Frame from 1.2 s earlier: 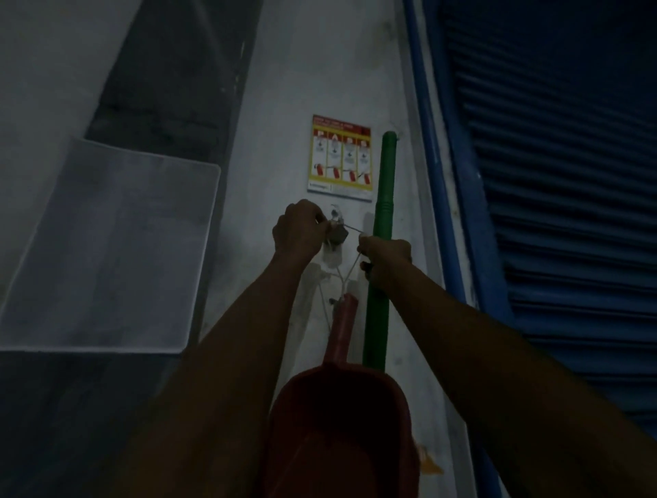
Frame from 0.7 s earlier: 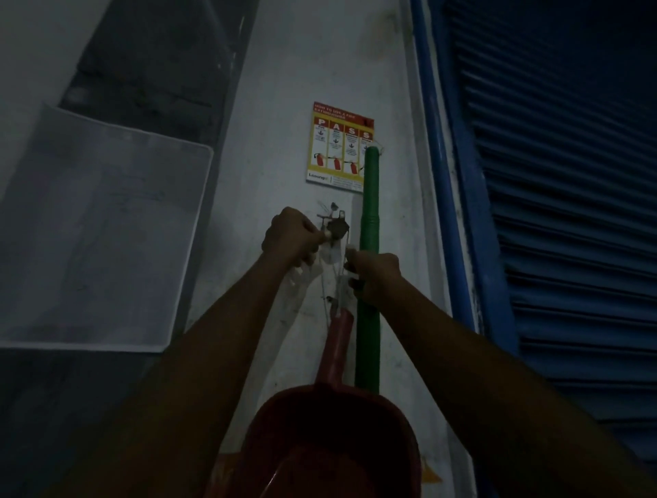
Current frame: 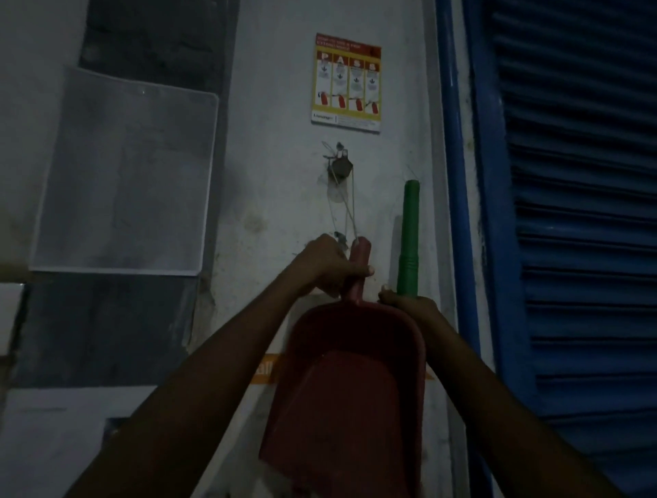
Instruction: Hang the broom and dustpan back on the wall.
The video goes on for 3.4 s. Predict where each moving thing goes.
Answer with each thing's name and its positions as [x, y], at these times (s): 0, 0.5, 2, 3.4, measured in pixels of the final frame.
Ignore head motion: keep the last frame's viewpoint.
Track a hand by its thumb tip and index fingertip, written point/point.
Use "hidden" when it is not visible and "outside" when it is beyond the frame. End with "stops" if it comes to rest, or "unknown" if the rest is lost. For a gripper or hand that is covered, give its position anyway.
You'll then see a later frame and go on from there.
red plastic dustpan: [347, 385] [284, 373] [343, 369] [343, 369]
green-handled broom: [408, 282] [412, 377] [335, 358] [343, 328]
left hand: [374, 272]/[345, 278] [325, 276]/[321, 273] [363, 219]/[351, 226] [328, 195]/[327, 211]
right hand: [378, 292]/[383, 304] [384, 324]/[381, 329] [357, 173]/[362, 180] [361, 190]/[363, 191]

